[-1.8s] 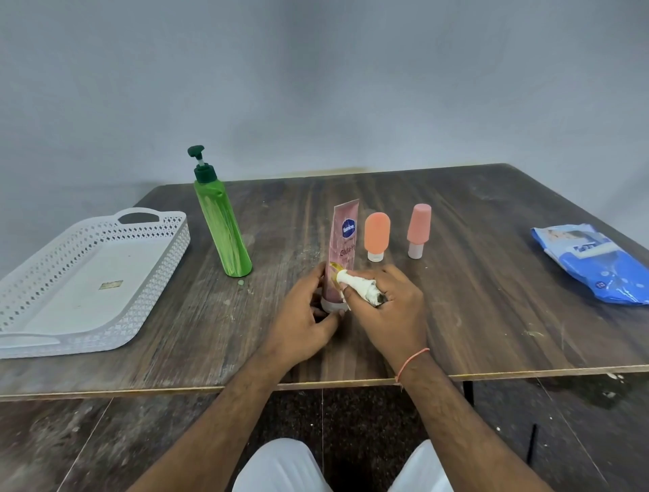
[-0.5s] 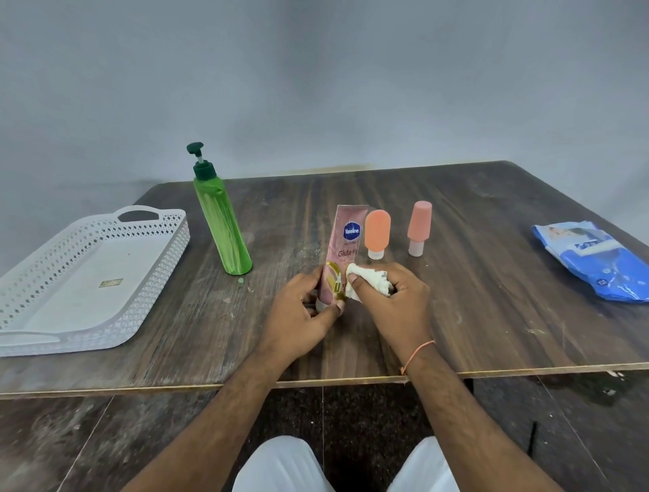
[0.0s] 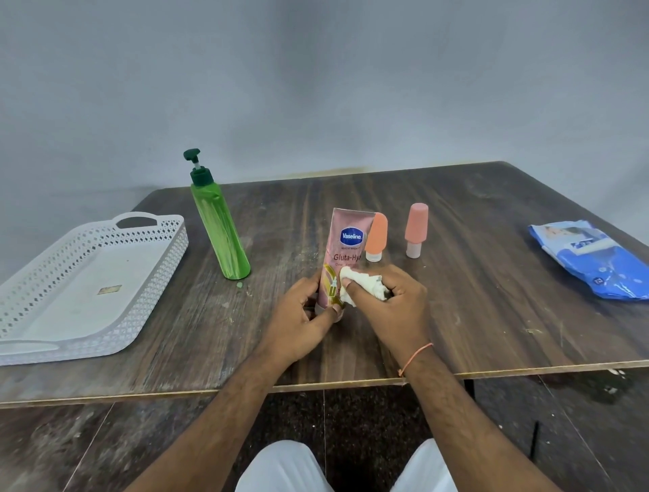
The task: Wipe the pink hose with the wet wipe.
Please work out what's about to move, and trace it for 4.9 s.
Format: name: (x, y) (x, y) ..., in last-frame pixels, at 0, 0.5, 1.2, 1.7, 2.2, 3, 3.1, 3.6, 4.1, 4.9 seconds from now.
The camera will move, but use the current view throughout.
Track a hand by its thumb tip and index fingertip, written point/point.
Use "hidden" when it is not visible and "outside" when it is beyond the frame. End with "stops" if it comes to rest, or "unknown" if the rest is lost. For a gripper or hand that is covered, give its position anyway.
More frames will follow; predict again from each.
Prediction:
pink Vaseline lotion tube: (343, 259) (346, 261) (340, 265) (337, 266) (346, 271) (343, 272) (343, 273) (346, 277) (353, 287) (347, 285)
crumpled white wet wipe: (363, 284) (373, 279) (371, 281) (373, 283) (383, 275) (382, 274) (388, 268) (374, 274) (398, 262) (374, 278)
left hand: (342, 306)/(344, 282) (339, 307)/(342, 276) (317, 296)/(336, 285) (310, 290)/(328, 288) (314, 295)/(336, 281) (314, 295)/(336, 284) (315, 293)/(336, 282) (321, 300)/(337, 282) (334, 305)/(344, 284) (336, 308)/(339, 276)
right hand: (350, 279)/(357, 276) (359, 273)/(367, 269) (357, 276)/(364, 273) (359, 276)/(365, 276) (367, 271)/(374, 271) (367, 270)/(373, 263) (376, 268)/(374, 256) (367, 274)/(365, 261) (386, 259)/(392, 247) (366, 276)/(366, 261)

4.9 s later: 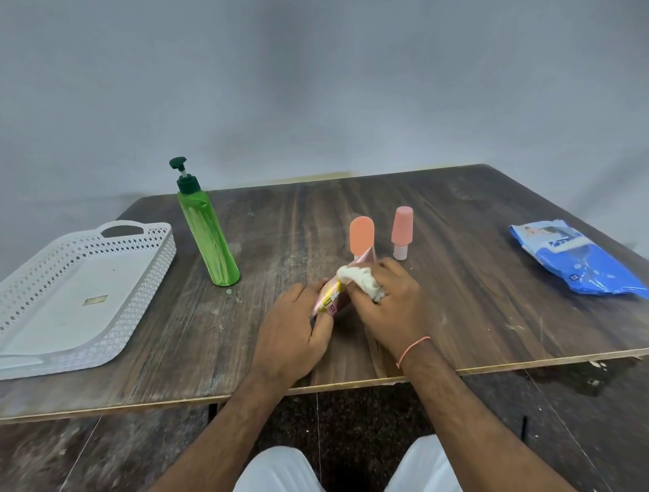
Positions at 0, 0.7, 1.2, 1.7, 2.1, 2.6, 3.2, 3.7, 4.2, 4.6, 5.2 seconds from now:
pink Vaseline lotion tube: (336, 288) (343, 278) (332, 268) (327, 259) (337, 269) (345, 269) (321, 250) (315, 250) (314, 249) (318, 245) (321, 244)
crumpled white wet wipe: (362, 281) (339, 300) (339, 297) (343, 293) (372, 268) (402, 257) (347, 293) (338, 303) (338, 302) (343, 299) (345, 299)
left hand: (325, 311)/(327, 279) (340, 327)/(334, 288) (328, 313)/(325, 283) (324, 305)/(318, 277) (329, 312)/(323, 281) (335, 315)/(327, 277) (322, 297)/(316, 271) (308, 284)/(315, 278) (300, 294)/(316, 275) (312, 304)/(313, 281) (308, 294)/(308, 270)
right hand: (354, 279)/(353, 264) (331, 302)/(325, 287) (336, 300)/(330, 284) (341, 294)/(333, 277) (366, 273)/(362, 256) (393, 253)/(400, 245) (334, 293)/(337, 293) (326, 310)/(325, 295) (328, 307)/(325, 294) (332, 303)/(331, 289) (334, 301)/(334, 288)

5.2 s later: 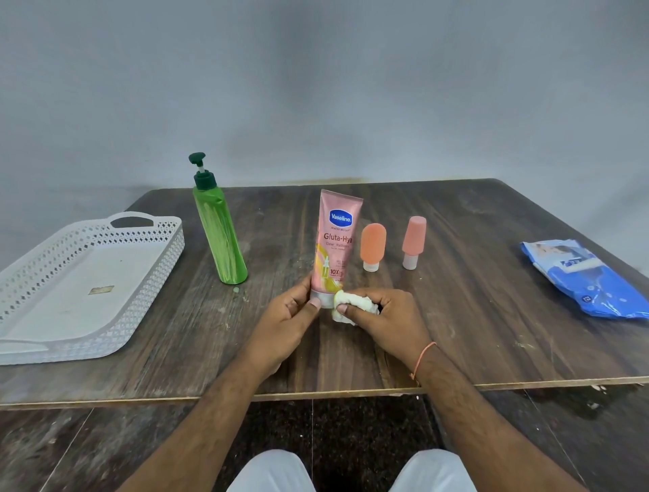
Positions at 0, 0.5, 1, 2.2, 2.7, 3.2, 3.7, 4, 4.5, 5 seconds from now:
pink Vaseline lotion tube: (334, 249) (320, 256) (323, 255) (319, 250) (324, 256) (346, 268) (357, 268) (359, 275) (358, 278) (334, 255)
crumpled white wet wipe: (355, 305) (355, 307) (356, 305) (357, 304) (352, 307) (380, 281) (379, 287) (387, 288) (385, 283) (369, 290)
left hand: (318, 298)/(318, 274) (329, 316)/(326, 290) (321, 306)/(323, 283) (332, 313)/(323, 285) (335, 317)/(325, 290) (342, 328)/(338, 300) (345, 324)/(344, 295) (350, 330)/(349, 304) (349, 329)/(352, 302) (328, 313)/(332, 290)
right hand: (343, 307)/(344, 294) (342, 310)/(341, 296) (344, 308)/(343, 295) (345, 309)/(345, 293) (346, 311)/(348, 293) (368, 281)/(372, 265) (366, 287)/(370, 275) (372, 286)/(376, 274) (374, 283)/(376, 265) (359, 290)/(357, 271)

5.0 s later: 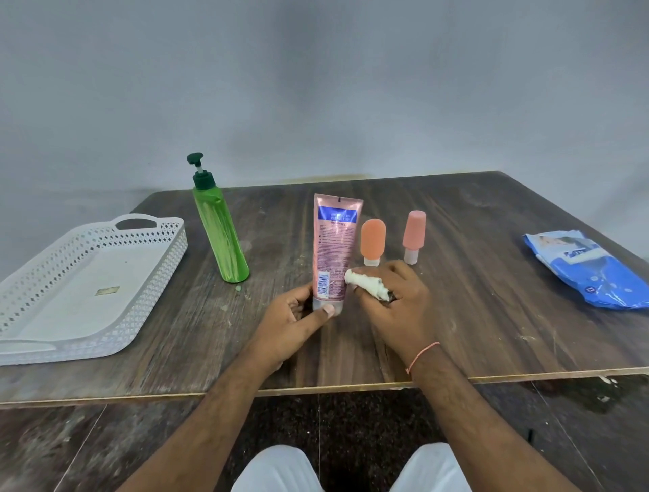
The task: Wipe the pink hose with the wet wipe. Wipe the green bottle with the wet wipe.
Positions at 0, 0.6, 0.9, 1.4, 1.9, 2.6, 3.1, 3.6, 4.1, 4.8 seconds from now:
pink Vaseline lotion tube: (333, 252) (316, 244) (316, 244) (313, 253) (327, 244) (332, 246) (321, 245) (314, 233) (319, 231) (324, 229)
crumpled white wet wipe: (368, 285) (354, 298) (351, 299) (351, 304) (347, 304) (354, 296) (352, 307) (366, 319) (368, 314) (368, 314)
left hand: (328, 308)/(331, 286) (321, 304)/(316, 276) (316, 300)/(317, 277) (334, 292)/(330, 272) (317, 284)/(321, 280) (319, 290)/(329, 285) (321, 290)/(321, 277) (319, 271)/(311, 260) (320, 265)/(313, 251) (324, 264)/(319, 247)
right hand: (359, 286)/(356, 267) (345, 301)/(343, 286) (344, 303)/(342, 285) (345, 305)/(339, 290) (340, 305)/(340, 290) (345, 299)/(346, 280) (340, 311)/(343, 298) (354, 322)/(355, 313) (356, 315)/(356, 305) (357, 314)/(357, 302)

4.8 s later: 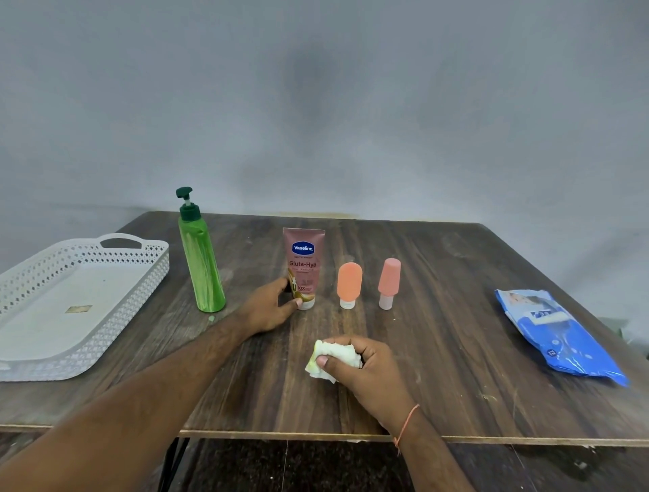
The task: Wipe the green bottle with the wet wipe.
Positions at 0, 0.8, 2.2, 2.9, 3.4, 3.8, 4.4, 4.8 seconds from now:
crumpled white wet wipe: (334, 359) (334, 359) (334, 360) (329, 365) (317, 359) (327, 351) (318, 356) (317, 352)
green pump bottle: (201, 258) (201, 258) (253, 304) (266, 319) (259, 324) (260, 313) (254, 309) (257, 308)
left hand: (299, 302)/(298, 284) (262, 306)/(269, 292) (260, 312)/(269, 307) (230, 306)/(274, 304) (229, 303)/(280, 304) (222, 288)/(284, 295) stops
right hand: (322, 358)/(324, 346) (323, 357)/(324, 345) (321, 360)/(323, 349) (316, 369)/(315, 352) (304, 361)/(304, 352) (310, 355)/(311, 346) (305, 358)/(301, 357) (305, 354)/(299, 353)

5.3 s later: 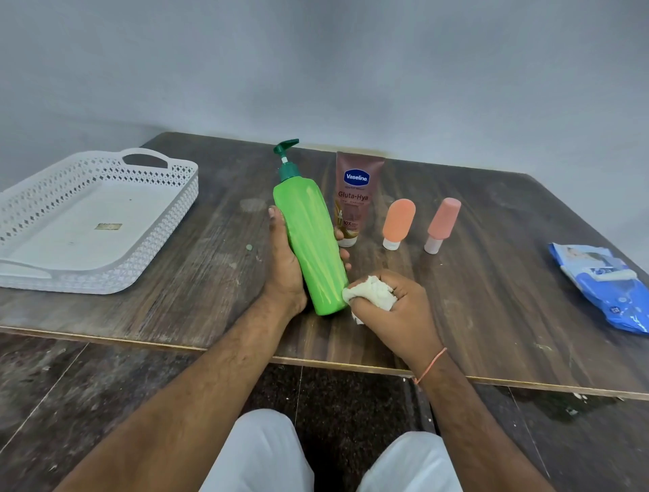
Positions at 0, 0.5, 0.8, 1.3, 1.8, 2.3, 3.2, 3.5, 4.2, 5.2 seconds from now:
crumpled white wet wipe: (370, 295) (370, 296) (365, 303) (352, 310) (352, 312) (351, 301) (354, 297) (356, 294) (367, 285) (369, 283)
right hand: (354, 295)/(352, 294) (353, 297)/(361, 300) (347, 303)/(359, 307) (333, 311)/(339, 306) (334, 307)/(345, 309) (335, 297)/(344, 300) (338, 295)/(346, 301) (341, 294)/(346, 294) (351, 284)/(354, 288) (352, 281)/(350, 278)

